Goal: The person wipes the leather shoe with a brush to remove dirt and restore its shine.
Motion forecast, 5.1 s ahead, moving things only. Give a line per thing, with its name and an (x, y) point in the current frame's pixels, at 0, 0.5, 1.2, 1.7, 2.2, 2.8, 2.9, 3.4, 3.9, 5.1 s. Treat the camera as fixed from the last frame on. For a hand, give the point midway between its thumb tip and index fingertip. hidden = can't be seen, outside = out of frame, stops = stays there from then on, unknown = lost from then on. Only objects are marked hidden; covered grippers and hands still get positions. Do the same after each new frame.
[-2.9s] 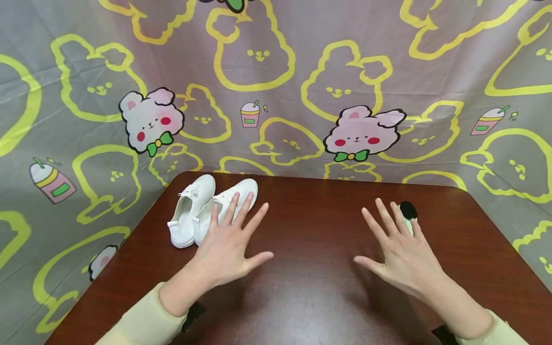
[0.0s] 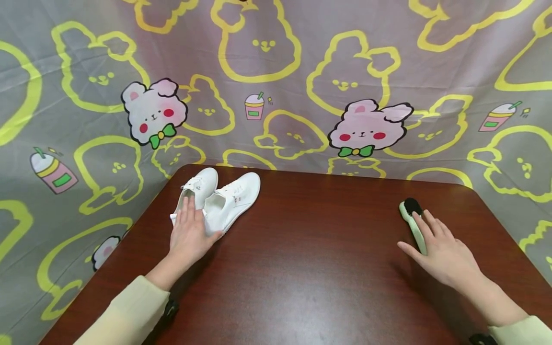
white leather shoe: (231, 202) (235, 202) (247, 199) (259, 202) (281, 215) (308, 227) (311, 228) (319, 230) (318, 231) (317, 223)
left hand: (210, 225) (218, 224) (234, 221) (237, 221) (253, 227) (275, 232) (277, 232) (284, 232) stops
right hand: (407, 229) (418, 225) (419, 227) (410, 223) (403, 225) (394, 229) (390, 231) (375, 232) (364, 236) (390, 236)

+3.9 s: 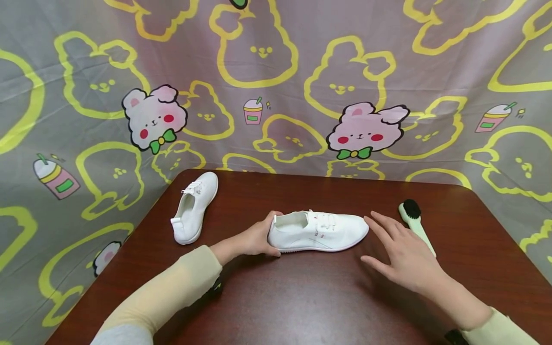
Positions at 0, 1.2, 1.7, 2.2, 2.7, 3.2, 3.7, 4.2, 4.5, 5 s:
white leather shoe: (317, 233) (316, 225) (315, 224) (316, 223) (316, 222) (317, 220) (317, 221) (311, 221) (323, 212) (319, 212)
light green shoe brush: (417, 226) (417, 226) (417, 226) (417, 226) (420, 228) (410, 219) (392, 204) (339, 223) (319, 227) (300, 229)
left hand: (281, 235) (282, 232) (282, 231) (282, 231) (283, 229) (283, 227) (285, 227) (284, 223) stops
right hand: (364, 238) (390, 237) (415, 229) (423, 229) (421, 238) unknown

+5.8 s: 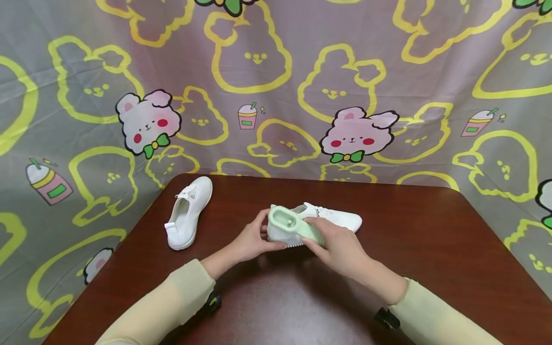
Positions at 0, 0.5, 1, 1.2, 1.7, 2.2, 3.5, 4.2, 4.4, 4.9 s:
white leather shoe: (313, 214) (314, 221) (307, 233) (313, 222) (307, 230) (307, 229) stops
light green shoe brush: (298, 226) (305, 237) (316, 226) (309, 237) (321, 220) (333, 223) (355, 223) (358, 222) (346, 230) (353, 234)
right hand: (303, 232) (311, 241) (321, 234) (317, 244) (326, 233) (338, 235) (360, 234) (363, 233) (354, 238) (362, 242)

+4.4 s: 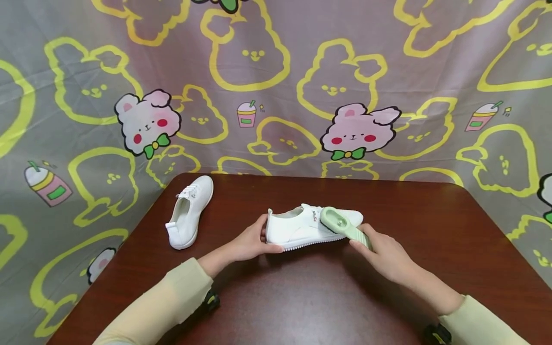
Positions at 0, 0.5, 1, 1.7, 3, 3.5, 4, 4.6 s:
light green shoe brush: (347, 228) (355, 232) (377, 220) (379, 220) (380, 228) (359, 225) (373, 219) (382, 221)
right hand: (356, 236) (363, 240) (381, 232) (384, 232) (385, 239) (367, 237) (380, 232) (387, 233)

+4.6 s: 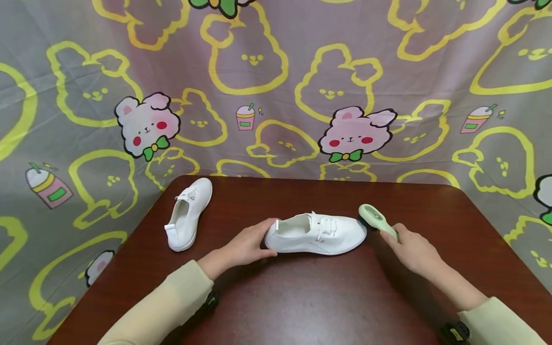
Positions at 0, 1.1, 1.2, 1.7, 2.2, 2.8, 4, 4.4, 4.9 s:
white leather shoe: (315, 235) (313, 237) (314, 236) (319, 236) (321, 238) (316, 236) (318, 248) (317, 242) (312, 240)
light green shoe brush: (379, 222) (357, 223) (361, 223) (379, 218) (376, 214) (374, 219) (371, 229) (373, 234) (366, 236)
left hand: (279, 239) (279, 239) (279, 239) (280, 237) (279, 238) (279, 243) (272, 242) (273, 239) (268, 246)
right hand: (384, 235) (365, 233) (368, 234) (386, 231) (382, 227) (380, 231) (375, 239) (379, 242) (374, 243)

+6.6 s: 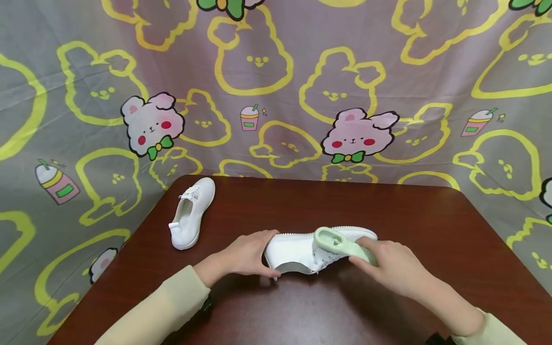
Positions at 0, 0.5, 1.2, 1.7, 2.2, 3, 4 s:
light green shoe brush: (346, 247) (340, 245) (340, 252) (346, 245) (342, 247) (335, 237) (314, 249)
right hand: (354, 252) (348, 253) (348, 261) (352, 256) (348, 256) (340, 247) (322, 257)

